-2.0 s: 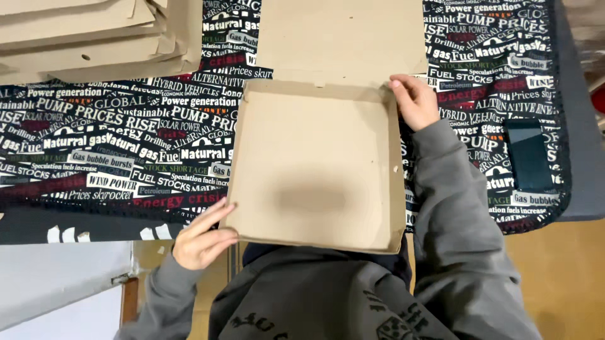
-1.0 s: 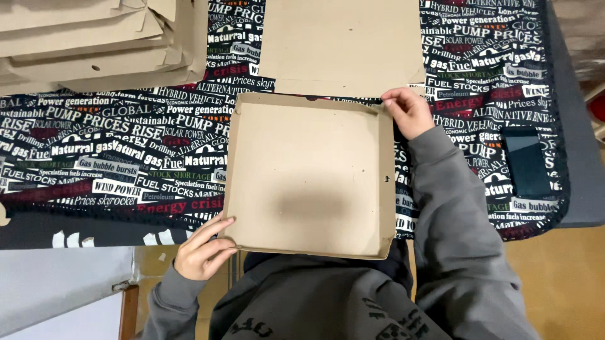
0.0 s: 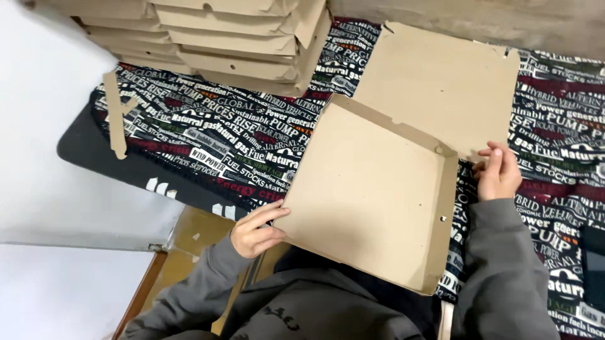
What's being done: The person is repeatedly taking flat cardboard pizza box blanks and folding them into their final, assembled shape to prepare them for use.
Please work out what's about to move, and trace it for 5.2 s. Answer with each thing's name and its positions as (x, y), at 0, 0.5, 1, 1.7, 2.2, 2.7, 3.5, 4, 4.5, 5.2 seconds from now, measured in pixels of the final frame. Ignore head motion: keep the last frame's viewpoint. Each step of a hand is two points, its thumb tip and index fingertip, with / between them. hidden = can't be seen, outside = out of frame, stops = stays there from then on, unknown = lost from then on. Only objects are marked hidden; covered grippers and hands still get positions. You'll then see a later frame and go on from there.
folded cardboard pizza box lid: (371, 192) (353, 73) outside hidden hidden hidden hidden hidden hidden hidden
cardboard pizza box base blank: (440, 88) (440, 88) (440, 88) (437, 91) (449, 90) (425, 131) (388, 195) (388, 194) (389, 197) (377, 204)
left hand: (283, 237)/(284, 234) (231, 165)/(224, 161) outside (361, 130)/(363, 118) (379, 122)/(380, 122) (341, 150)/(348, 153) (310, 241)/(316, 217) (306, 241)/(313, 222) (306, 238)/(313, 222) (304, 173)/(308, 155)
right hand: (498, 150)/(488, 144) (479, 160)/(480, 148) (463, 156)/(466, 150) (458, 159)/(465, 149) (553, 163)/(542, 159) (535, 156)/(528, 156) (479, 166)/(478, 153) (495, 149)/(494, 144) (489, 146)/(482, 143) (476, 151)/(454, 153)

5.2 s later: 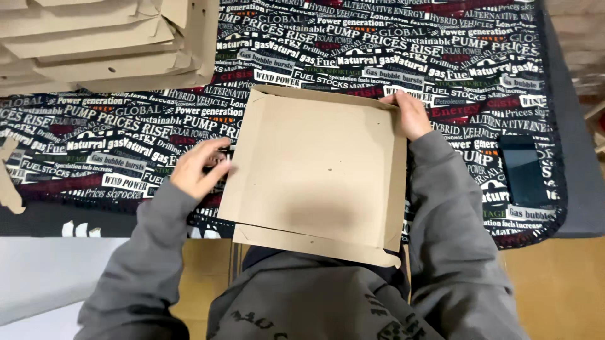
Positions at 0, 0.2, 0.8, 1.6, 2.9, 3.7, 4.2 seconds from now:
cardboard pizza box base blank: (319, 172) (318, 173) (320, 175) (321, 174) (327, 188) (319, 97) (336, 97)
left hand: (231, 165)/(231, 144) (239, 111)/(236, 96) (261, 88)/(259, 86) (263, 79)/(268, 83) (255, 119)/(252, 121) (214, 96)/(210, 111) (246, 131)/(242, 114)
right hand: (397, 92)/(378, 99) (389, 96)/(380, 102) (387, 100)/(380, 103) (390, 98)/(386, 105) (401, 92)/(391, 90) (447, 82)/(431, 93) (407, 100)/(413, 107)

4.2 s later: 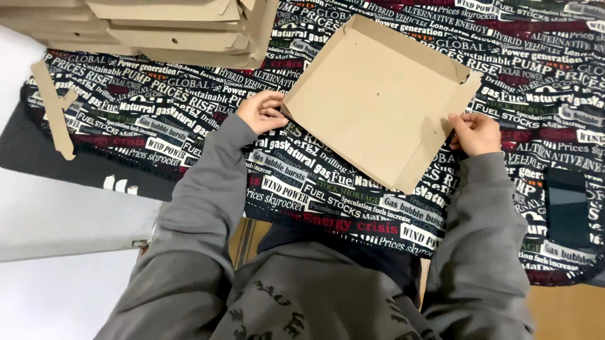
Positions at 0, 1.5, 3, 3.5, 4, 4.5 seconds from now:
cardboard pizza box base blank: (378, 99) (404, 108) (397, 110) stops
left hand: (285, 118)/(284, 101) (289, 128)/(290, 126) outside outside (262, 18)/outside (322, 67)/(313, 51)
right hand: (450, 114)/(455, 122) (497, 106)/(484, 100) (453, 109)/(457, 101) (452, 113)/(455, 105) (501, 113)/(497, 79) (472, 105)/(473, 88)

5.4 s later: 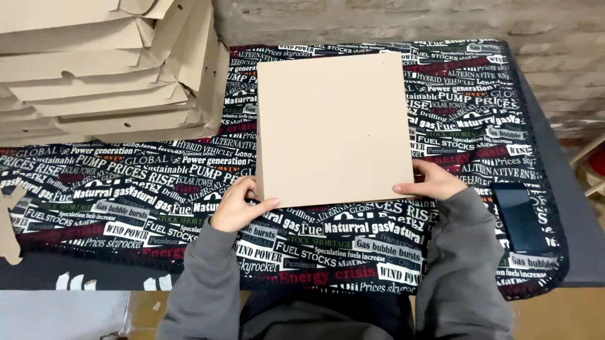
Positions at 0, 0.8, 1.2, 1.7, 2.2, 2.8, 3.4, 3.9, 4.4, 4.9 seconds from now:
folded cardboard pizza box lid: (334, 130) (332, 145) (326, 133) (333, 141) (334, 167) (336, 168) (338, 177) (319, 206) (331, 205) (329, 204)
left hand: (276, 203)/(258, 198) (275, 218)/(258, 200) (280, 192)/(253, 162) (289, 137)/(275, 139) (274, 117)/(267, 120) (273, 113)/(271, 112) (273, 112)/(280, 115) (271, 127)/(275, 132) (279, 129)/(283, 136) (275, 128)/(279, 131)
right hand: (396, 187)/(399, 172) (393, 204)/(393, 185) (387, 176)/(400, 158) (381, 163)/(389, 163) (392, 153)/(398, 162) (395, 147)/(400, 157) (392, 152)/(394, 156) (392, 150)/(392, 160) (399, 140)/(399, 146) (405, 141)/(409, 138)

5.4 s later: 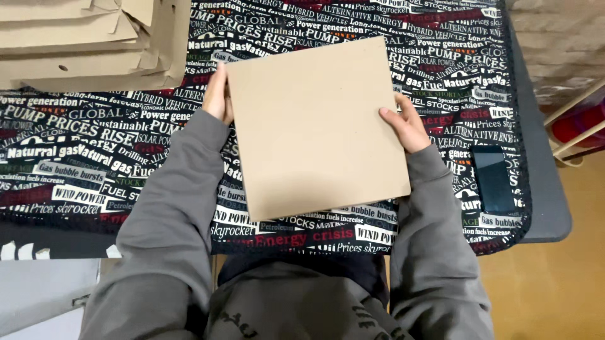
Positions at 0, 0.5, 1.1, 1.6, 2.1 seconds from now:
folded cardboard pizza box lid: (318, 127) (363, 78) outside outside hidden
left hand: (224, 66)/(243, 72) (263, 89)/(258, 62) outside outside outside
right hand: (383, 111)/(384, 95) (427, 92)/(420, 85) (389, 98)/(378, 94) (381, 104)/(371, 96) (375, 105)/(376, 93)

